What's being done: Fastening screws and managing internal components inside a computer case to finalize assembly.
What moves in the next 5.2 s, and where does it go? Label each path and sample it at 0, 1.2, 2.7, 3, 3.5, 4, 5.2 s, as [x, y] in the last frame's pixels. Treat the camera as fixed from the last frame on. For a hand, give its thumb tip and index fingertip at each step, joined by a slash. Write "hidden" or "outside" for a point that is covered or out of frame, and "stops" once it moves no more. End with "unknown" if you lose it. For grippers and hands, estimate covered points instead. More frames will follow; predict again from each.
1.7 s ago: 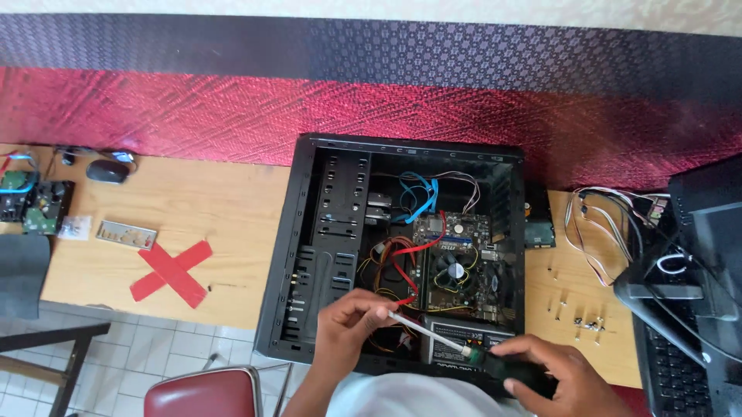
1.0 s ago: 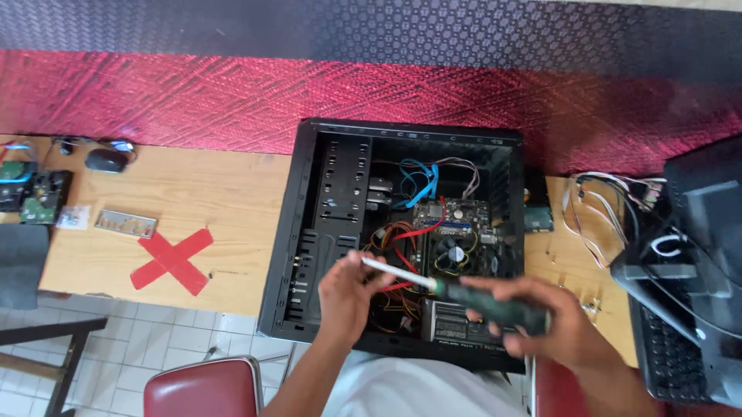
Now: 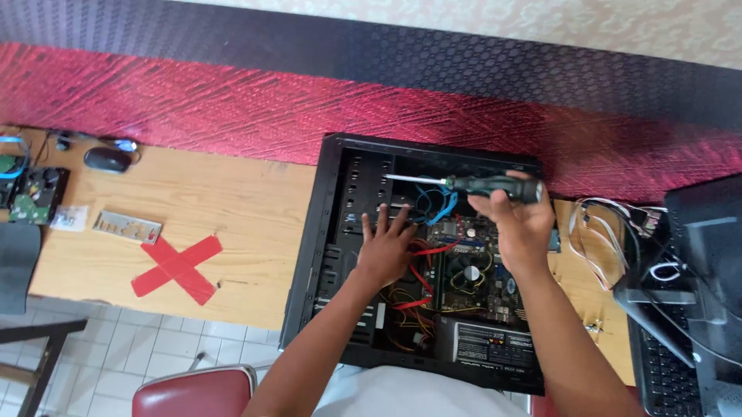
green and black screwdriver: [466, 185] [388, 186] [346, 177] [351, 174] [353, 179] stops
left hand: [407, 255]/[414, 227] [406, 251]/[407, 231] [401, 240]/[396, 239] stops
right hand: [498, 195]/[507, 177] [393, 191]/[407, 164] [335, 160]/[337, 146] [356, 159]/[338, 157] [337, 165]/[346, 154] [349, 166]/[351, 154] [334, 162]/[331, 157]

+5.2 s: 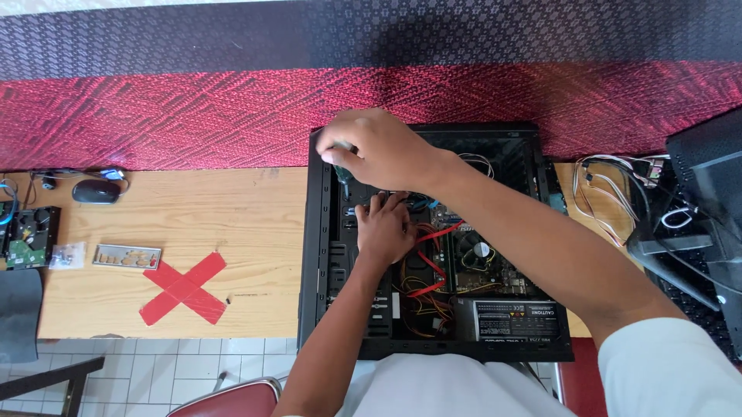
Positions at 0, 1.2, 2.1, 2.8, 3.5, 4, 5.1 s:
right hand: [327, 154]/[322, 150] [343, 163]/[325, 139] [336, 171]/[332, 143] [348, 145]/[332, 138] [351, 140]/[335, 127] [346, 146]/[333, 133] [356, 150]/[332, 137]

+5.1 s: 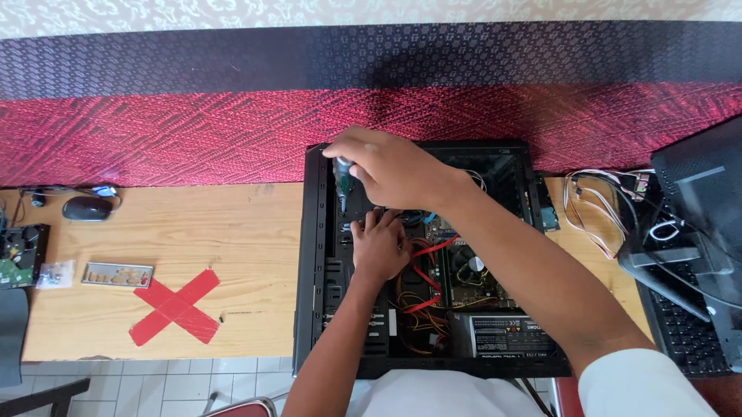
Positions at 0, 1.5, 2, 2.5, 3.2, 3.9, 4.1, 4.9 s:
green and black screwdriver: [343, 182] [347, 184] [341, 176] [345, 170] [328, 167] [339, 175] [339, 171] [364, 171]
left hand: [402, 240]/[397, 240] [375, 227]/[371, 217] [350, 202]/[351, 200] [348, 205]/[347, 201] [342, 202]/[343, 201] [339, 205]/[344, 199] [341, 207]/[345, 200] [346, 218]/[344, 212]
right hand: [352, 170]/[328, 157] [332, 171]/[334, 138] [326, 181]/[328, 142] [330, 176]/[328, 145] [318, 183]/[329, 131] [329, 186]/[329, 150] [330, 182]/[335, 143] [332, 173]/[343, 158]

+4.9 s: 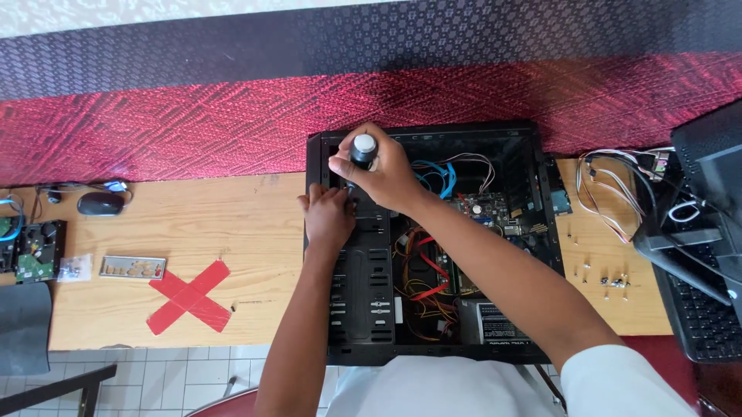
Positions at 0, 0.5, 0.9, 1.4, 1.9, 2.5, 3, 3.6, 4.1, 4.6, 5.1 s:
green and black screwdriver: [362, 160] [453, 148] [616, 234] outside [596, 354] [544, 329] [616, 295] [577, 266] [549, 246] [492, 214] [390, 156]
left hand: [349, 208]/[347, 201] [324, 199]/[336, 188] [344, 212]/[344, 212] [330, 217]/[338, 209] [425, 274]/[431, 274] [525, 333]/[501, 305] [342, 265]/[336, 260] [338, 259]/[330, 248] [385, 214]/[348, 194] [402, 219]/[372, 178] [400, 219]/[376, 191]
right hand: [328, 163]/[340, 148] [424, 141]/[441, 127] [647, 223]/[666, 220] outside [625, 350]/[598, 306] [551, 338]/[548, 335] [573, 255]/[573, 256] [521, 250]/[535, 247] [542, 252]/[548, 242] unknown

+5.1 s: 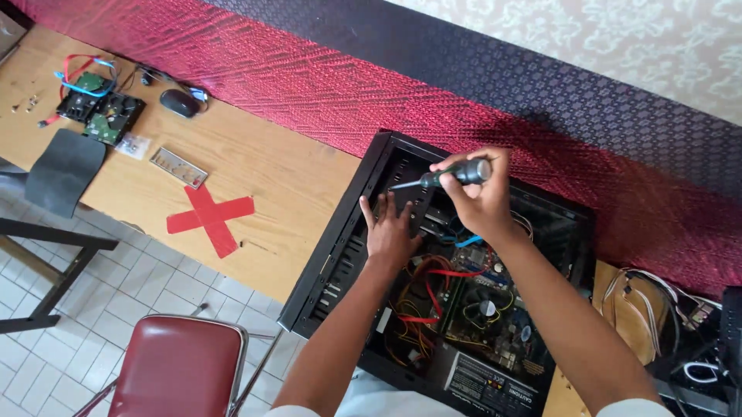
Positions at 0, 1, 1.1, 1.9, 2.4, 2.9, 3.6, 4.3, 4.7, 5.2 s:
green and black screwdriver: [441, 177] [435, 186] [432, 184] [402, 152] [401, 173] [399, 156] [403, 157] [398, 157] [399, 156] [408, 158]
left hand: [419, 239]/[410, 203] [419, 234]/[404, 207] [418, 235]/[404, 208] [392, 183]/[399, 176] [395, 184]/[397, 190] [393, 180]/[399, 173] [391, 180]/[399, 164] [394, 186]/[394, 161] [386, 183]/[399, 171] [394, 184]/[396, 177]
right hand: [440, 174]/[470, 156] [428, 186]/[453, 169] [427, 183]/[451, 167] [401, 173]/[401, 146] [401, 184]/[396, 163] [399, 154]/[401, 135] [398, 145]/[406, 127] [395, 141]/[409, 107] [409, 143]/[413, 124] [406, 142]/[409, 120]

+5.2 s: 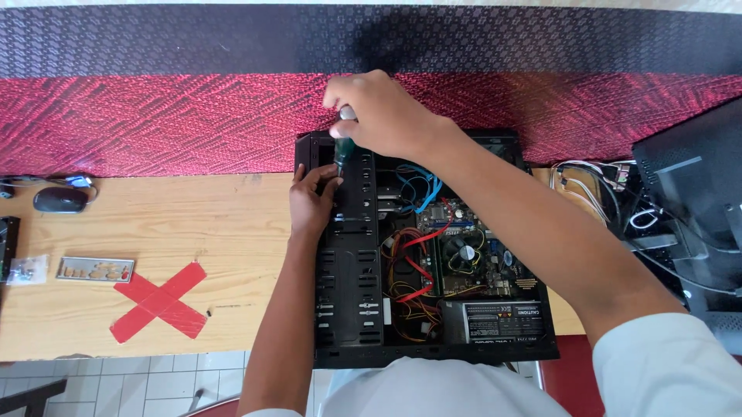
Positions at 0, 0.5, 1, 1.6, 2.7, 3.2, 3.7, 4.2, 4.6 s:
green and black screwdriver: [344, 146] [343, 149] [337, 145] [338, 143] [345, 158] [340, 139] [346, 156] [513, 115] [513, 340]
left hand: [339, 179]/[337, 171] [337, 180]/[340, 174] [332, 179]/[334, 173] [335, 180]/[334, 174] [339, 183]/[337, 174] [337, 180]/[336, 175] [330, 193]/[335, 170] [344, 176]/[340, 178] [470, 329]/[471, 302]
right hand: [335, 132]/[328, 109] [323, 138]/[335, 124] [323, 133]/[337, 112] [337, 140]/[335, 105] [330, 134]/[351, 103] [314, 144]/[330, 96] [339, 139]/[328, 102] [583, 37]/[579, 43] [504, 346]/[489, 319]

